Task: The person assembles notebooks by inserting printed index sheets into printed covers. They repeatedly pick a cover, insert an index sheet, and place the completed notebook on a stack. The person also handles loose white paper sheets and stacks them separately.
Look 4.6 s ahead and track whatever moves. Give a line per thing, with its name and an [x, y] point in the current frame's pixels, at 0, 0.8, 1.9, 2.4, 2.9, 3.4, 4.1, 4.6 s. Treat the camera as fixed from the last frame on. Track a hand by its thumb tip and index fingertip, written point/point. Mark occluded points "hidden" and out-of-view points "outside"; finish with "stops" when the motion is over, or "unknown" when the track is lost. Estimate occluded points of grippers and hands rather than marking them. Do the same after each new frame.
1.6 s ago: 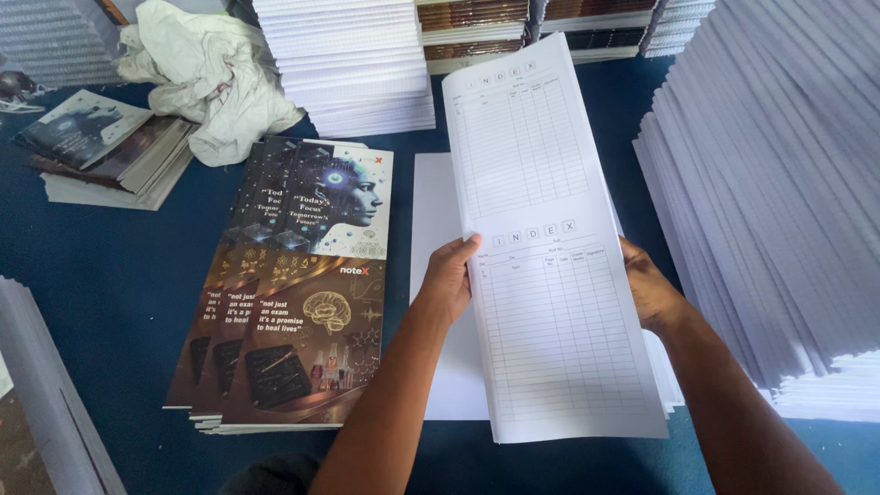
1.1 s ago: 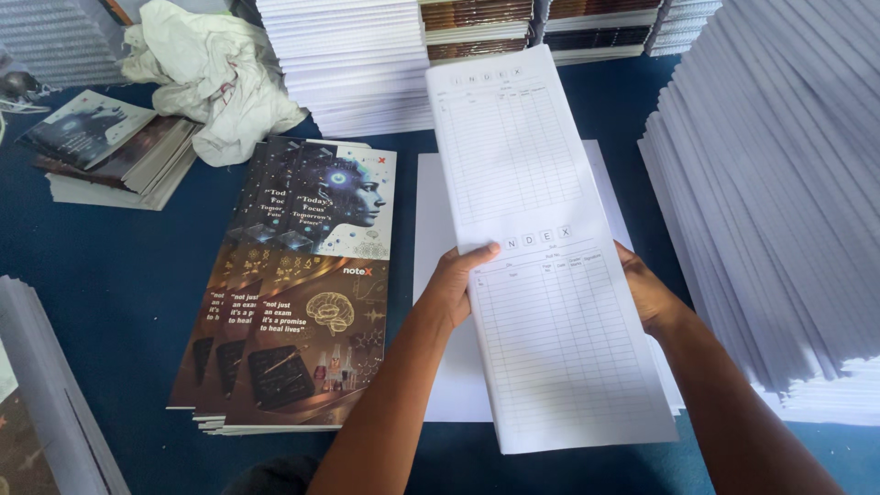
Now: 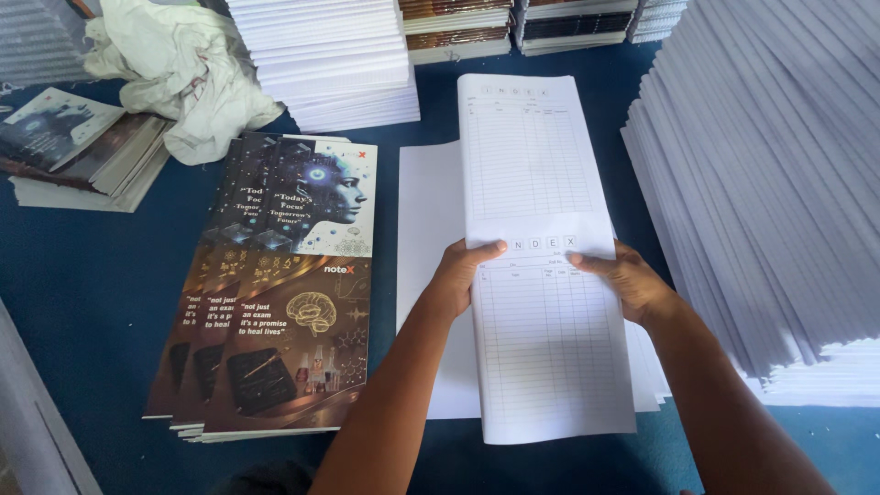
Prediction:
folded paper bundle with printed index page: [542, 253] [555, 285] [553, 265] [552, 284] [561, 267] [568, 285] [568, 291] [569, 293]
left hand: [505, 246]/[502, 240] [508, 320]/[496, 313] [506, 305]/[508, 306] [507, 309]/[499, 307] [437, 284]/[431, 295] [389, 328]/[345, 287] [367, 302]/[357, 266] [371, 319]/[363, 277]
right hand: [564, 262]/[577, 245] [575, 288]/[583, 295] [573, 277]/[588, 277] [567, 290]/[575, 289] [585, 273]/[596, 262] [586, 292]/[599, 275] stops

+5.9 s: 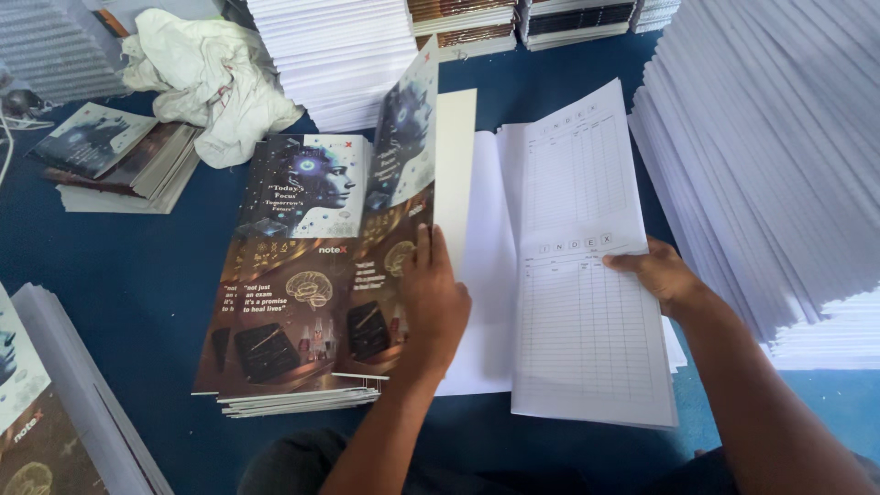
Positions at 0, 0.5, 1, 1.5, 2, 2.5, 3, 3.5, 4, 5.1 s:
folded paper bundle with printed index page: [584, 256] [617, 249] [596, 248] [589, 249] [585, 248] [592, 235] [600, 256] hidden hidden hidden
printed noteX notebook cover: [399, 227] [473, 234] [499, 238] [526, 250] [507, 257] [520, 242] [522, 244] [527, 242] [530, 247] [538, 235]
left hand: [447, 281]/[429, 228] [541, 286]/[506, 237] [580, 276]/[537, 234] [610, 312]/[590, 262] [472, 273]/[439, 257] [462, 260]/[451, 238] [463, 259]/[452, 236] [468, 260]/[461, 234] [468, 263]/[460, 238] [485, 256]/[491, 252]
right hand: [607, 259]/[616, 245] [641, 250]/[654, 235] [607, 253]/[614, 239] [585, 258]/[582, 245] [573, 259]/[573, 246] [573, 247]/[566, 239] [570, 251]/[564, 246] [571, 251]/[564, 244] [566, 264]/[574, 246] [570, 278]/[564, 252]

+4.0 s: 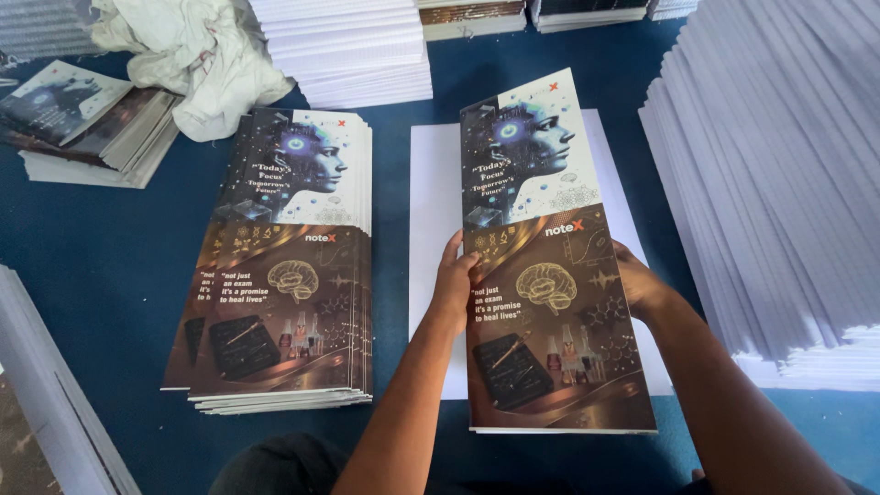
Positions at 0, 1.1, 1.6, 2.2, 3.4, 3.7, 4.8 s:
printed noteX notebook cover: [542, 245] [552, 233] [544, 241] [542, 251] [535, 259] [535, 257] [408, 221]
left hand: [475, 257]/[466, 231] [494, 252]/[499, 248] [498, 254]/[499, 245] [497, 260]/[499, 255] [499, 328]/[499, 320] [501, 330]/[500, 318] [366, 299]/[367, 282]
right hand: [577, 265]/[584, 245] [580, 279]/[574, 252] [582, 271]/[576, 260] [612, 251]/[600, 253] [562, 275]/[562, 275] [563, 281]/[579, 278] [468, 255]/[458, 244]

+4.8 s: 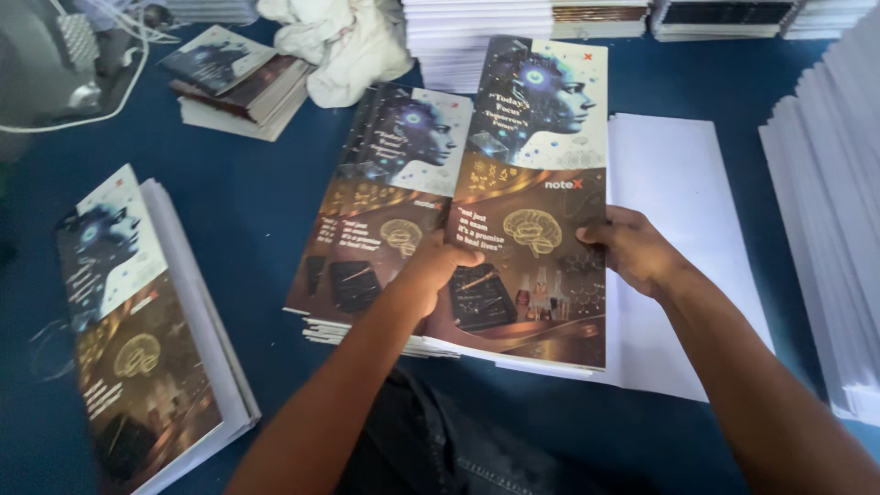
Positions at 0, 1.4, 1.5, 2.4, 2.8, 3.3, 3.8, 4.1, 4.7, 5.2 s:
printed noteX notebook cover: [529, 193] [127, 251] [114, 261] [145, 311] [145, 311] [150, 307] [162, 307] [158, 287] stops
left hand: [481, 257]/[481, 243] [87, 361]/[92, 342] [80, 371]/[83, 351] [109, 399]/[113, 392] [106, 404]/[90, 390] [113, 401]/[97, 379] [131, 386]/[82, 371] [156, 308]/[118, 280] [449, 222]/[442, 205] [534, 279]/[520, 270]
right hand: [583, 232]/[571, 221] [161, 302]/[155, 266] [153, 316]/[147, 280] [211, 359]/[190, 321] [215, 367]/[205, 318] [213, 362]/[207, 316] [204, 351]/[215, 303] [237, 287]/[236, 245] [512, 262]/[510, 236] [562, 345]/[563, 316]

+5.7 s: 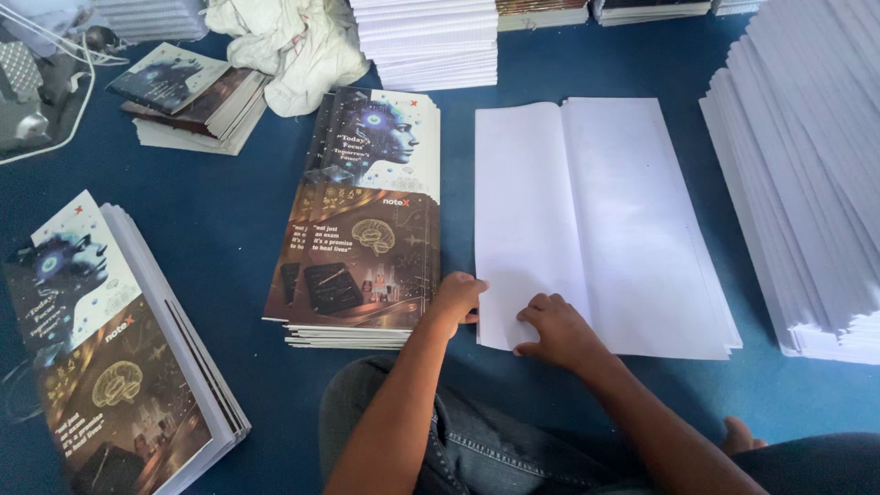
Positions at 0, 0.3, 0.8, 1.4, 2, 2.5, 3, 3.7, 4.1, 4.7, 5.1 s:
open creased white sheet: [582, 220] [581, 221] [583, 221] [600, 215] stops
left hand: [488, 283]/[484, 285] [489, 280]/[488, 286] [485, 280]/[472, 277] [491, 295]/[472, 273] [495, 278]/[474, 259] [497, 278]/[478, 260] [543, 265]/[526, 245] outside outside outside outside
right hand: [520, 355]/[521, 319] [520, 353]/[518, 325] [523, 336]/[535, 335] [553, 316]/[555, 310] [866, 130]/[877, 111] outside outside outside outside outside outside

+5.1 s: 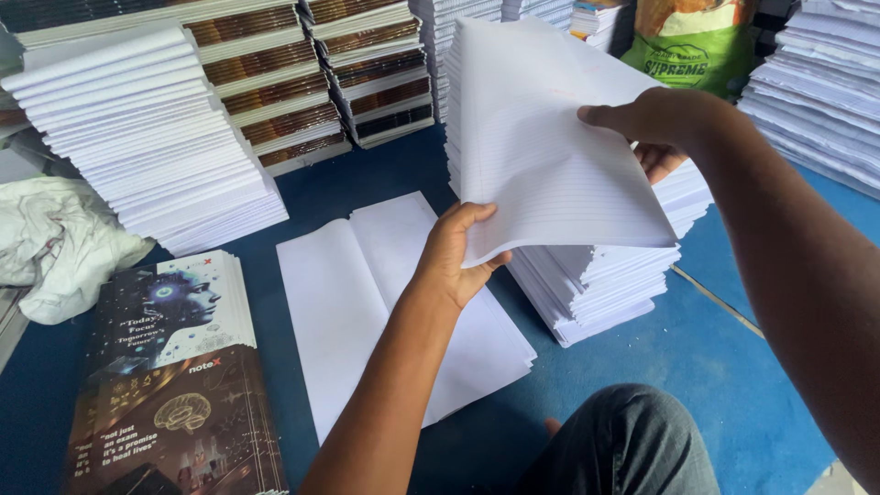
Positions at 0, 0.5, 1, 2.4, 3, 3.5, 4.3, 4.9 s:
folded bundle of white ruled sheets: [547, 144] [511, 173] [424, 228] [394, 296] stops
open creased white sheet: [382, 305] [382, 305] [382, 305] [366, 324] [366, 322] [365, 322] [359, 322] [357, 322]
left hand: [489, 205]/[497, 198] [456, 251]/[466, 237] [410, 332]/[417, 331] [323, 423]/[317, 419] [314, 418]/[316, 426] [328, 419]/[318, 429] [400, 446]/[348, 423] [367, 458]/[347, 417]
right hand: [583, 118]/[630, 154] [546, 132]/[560, 145] [472, 221]/[473, 199] [436, 294]/[443, 273] [433, 295]/[439, 274] stops

